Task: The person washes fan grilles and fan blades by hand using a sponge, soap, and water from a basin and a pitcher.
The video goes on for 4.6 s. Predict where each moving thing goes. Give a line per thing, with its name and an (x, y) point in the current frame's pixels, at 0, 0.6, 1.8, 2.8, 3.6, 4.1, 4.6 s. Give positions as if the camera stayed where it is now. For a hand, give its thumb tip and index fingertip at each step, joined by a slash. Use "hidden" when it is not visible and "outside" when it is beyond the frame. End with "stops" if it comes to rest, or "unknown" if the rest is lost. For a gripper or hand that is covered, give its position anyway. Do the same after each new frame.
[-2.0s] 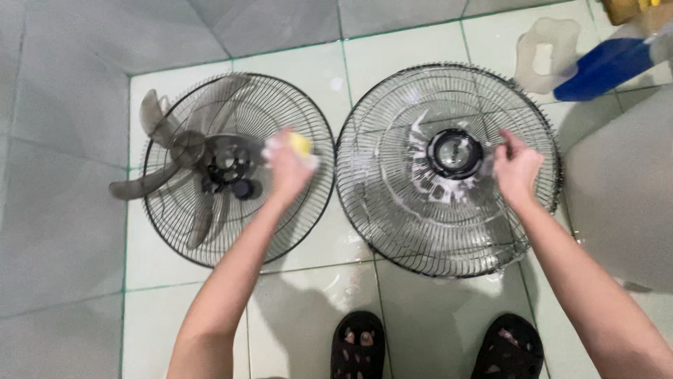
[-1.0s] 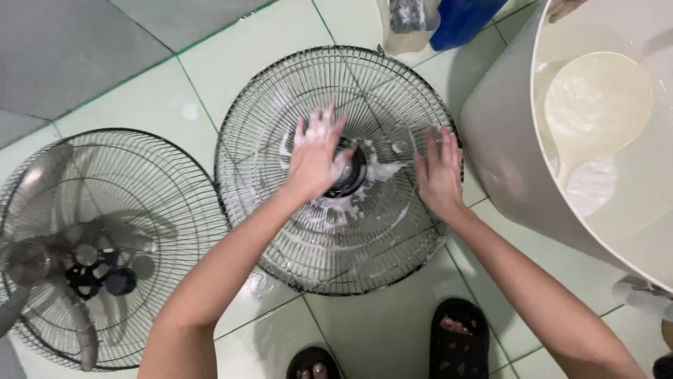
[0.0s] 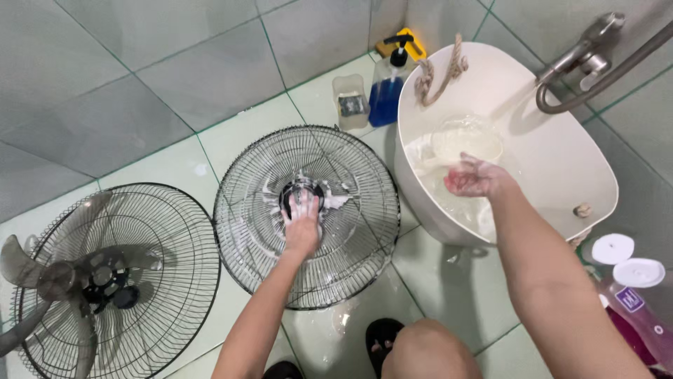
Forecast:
cream plastic water dipper: (465, 147) (465, 147) (450, 139) (430, 149) (439, 148) (441, 114) (296, 175)
metal faucet lever: (604, 28) (587, 36) (595, 29) stops
left hand: (318, 222)/(314, 196) (392, 143)/(392, 118) (379, 149)/(384, 134) (353, 165)/(356, 154) (355, 181)/(360, 170) (348, 180)/(350, 167) (281, 182)/(275, 163)
right hand: (462, 154)/(457, 166) (568, 37)/(607, 30) (439, 162)/(451, 153) (433, 39)/(413, 21) (435, 165)/(430, 168) (462, 148)/(454, 144) (337, 197)/(331, 205)

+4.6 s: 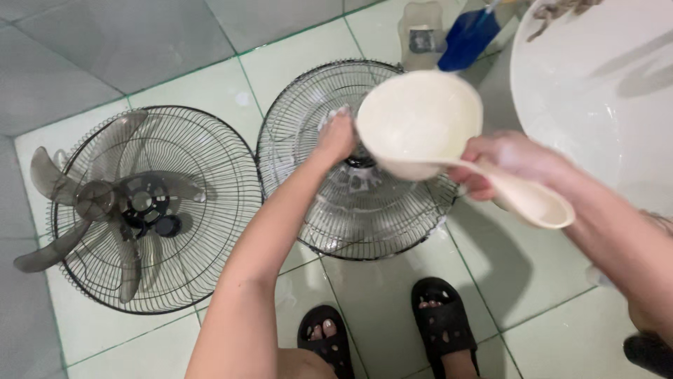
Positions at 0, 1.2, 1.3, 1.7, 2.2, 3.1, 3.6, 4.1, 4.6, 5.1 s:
cream plastic water dipper: (421, 124) (364, 84) (355, 97) (390, 135) (497, 42) (542, 108) (642, 75) (428, 172) (414, 87) (341, 45)
left hand: (354, 129)/(349, 107) (336, 115)/(331, 86) (317, 121)/(312, 97) (344, 197)/(341, 163) (385, 143)/(384, 125) (529, 125)/(526, 82) (410, 151)/(417, 133) (419, 149)/(426, 124) (394, 91)/(395, 70) (306, 94)/(297, 78)
right hand: (457, 156)/(445, 166) (378, 120)/(377, 132) (371, 129)/(370, 143) (408, 171)/(416, 170) (488, 137)/(546, 79) (529, 121)/(525, 127) (652, 185)/(623, 180) (470, 204)/(454, 214) (420, 126)/(418, 138) (347, 96)/(348, 103)

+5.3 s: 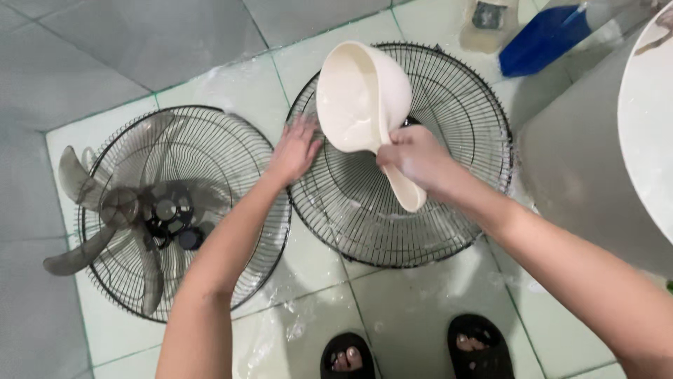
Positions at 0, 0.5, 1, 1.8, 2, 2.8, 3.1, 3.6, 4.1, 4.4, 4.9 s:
cream plastic water dipper: (363, 98) (434, 180) outside (622, 108) (637, 116) (572, 181) (523, 194) (518, 241) (455, 232) (482, 255) (459, 236)
left hand: (320, 143)/(316, 121) (391, 232)/(404, 207) (595, 134)/(624, 96) outside (565, 182)/(587, 124) (483, 149)/(488, 116) (466, 139)/(473, 120) (470, 215)/(494, 189) (374, 250)/(398, 224) (403, 272)/(413, 254) (403, 274)/(427, 257)
right hand: (381, 157)/(382, 165) (467, 278)/(460, 232) outside (569, 159)/(571, 160) (625, 135)/(621, 135) (663, 261)/(626, 280) (561, 240)/(542, 251) (540, 299)/(545, 315) (490, 294)/(491, 307) (516, 316)/(529, 336) (488, 326)/(491, 296)

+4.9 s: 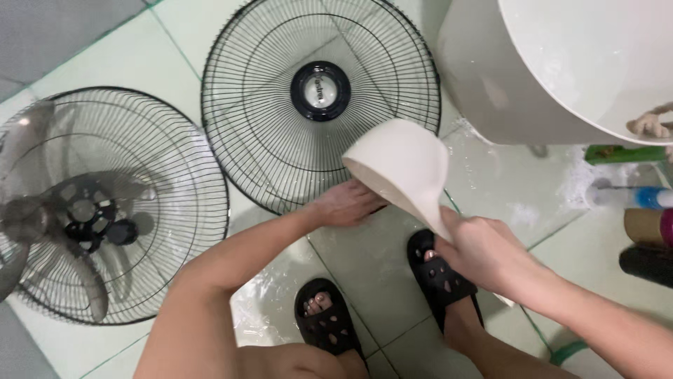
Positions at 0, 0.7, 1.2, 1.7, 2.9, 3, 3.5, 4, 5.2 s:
cream plastic water dipper: (400, 165) outside (526, 18) outside (281, 91) (269, 74) (317, 65) (320, 96) outside
left hand: (366, 219)/(385, 197) (280, 186)/(274, 146) (373, 125)/(378, 90) (373, 148)/(369, 122) (250, 95)/(216, 83) (235, 95)/(203, 103) (290, 94)/(257, 70) (285, 153)/(253, 127) (391, 55)/(389, 25)
right hand: (439, 243)/(439, 215) (551, 53)/(565, 31) (517, 82)/(523, 76) (564, 8)/(561, 26) (327, 126)/(337, 126) (318, 113)/(331, 115) (358, 110)/(365, 114) (376, 135)/(384, 143) (524, 64)/(536, 57)

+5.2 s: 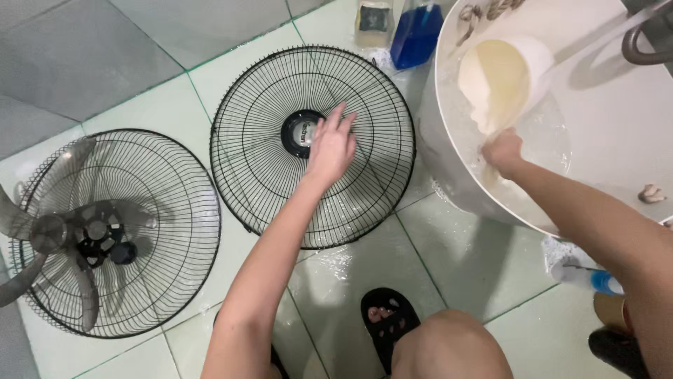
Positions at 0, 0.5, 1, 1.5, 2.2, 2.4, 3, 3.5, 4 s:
cream plastic water dipper: (505, 82) (478, 105) (503, 81) (320, 151) (288, 67) (252, 69) (226, 52) (265, 12) (480, 87)
left hand: (352, 139)/(352, 116) (353, 160)/(353, 139) (336, 156)/(338, 138) (306, 126)/(304, 111) (267, 115)/(253, 97) (247, 120)/(232, 105) (244, 104)/(219, 93) (254, 109)/(251, 91) (329, 177)/(337, 153)
right hand: (481, 152)/(492, 148) (472, 120)/(466, 136) (537, 158)/(524, 160) (357, 180)/(363, 186) (300, 105)/(305, 108) (266, 104)/(270, 105) (253, 103)/(261, 98) (285, 90)/(289, 76) (469, 144)/(477, 154)

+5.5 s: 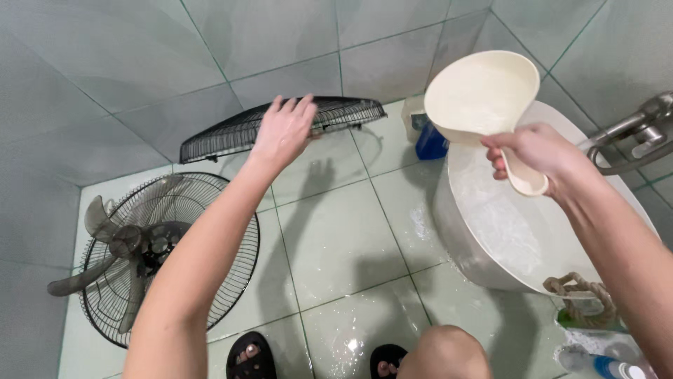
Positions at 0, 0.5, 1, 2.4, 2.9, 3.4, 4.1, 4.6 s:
black front fan grille with logo hub: (282, 126) (276, 108) (329, 167) (321, 215) (318, 205) (318, 209) (326, 206) (326, 206)
cream plastic water dipper: (482, 98) (403, 50) (361, 65) (232, 196) (234, 195) (246, 161) (540, 152) (494, 186)
left hand: (307, 131)/(312, 106) (329, 72)/(337, 59) (227, 125)/(229, 121) (237, 275)/(222, 273) (225, 242)/(208, 216) (252, 208)/(257, 203) (471, 169)/(464, 156) (495, 186)/(486, 157)
right hand: (486, 140)/(486, 146) (409, 82)/(407, 86) (375, 88)/(375, 95) (254, 225)/(261, 233) (254, 229)/(262, 233) (271, 202)/(274, 197) (521, 198)/(534, 202) (472, 224)/(468, 222)

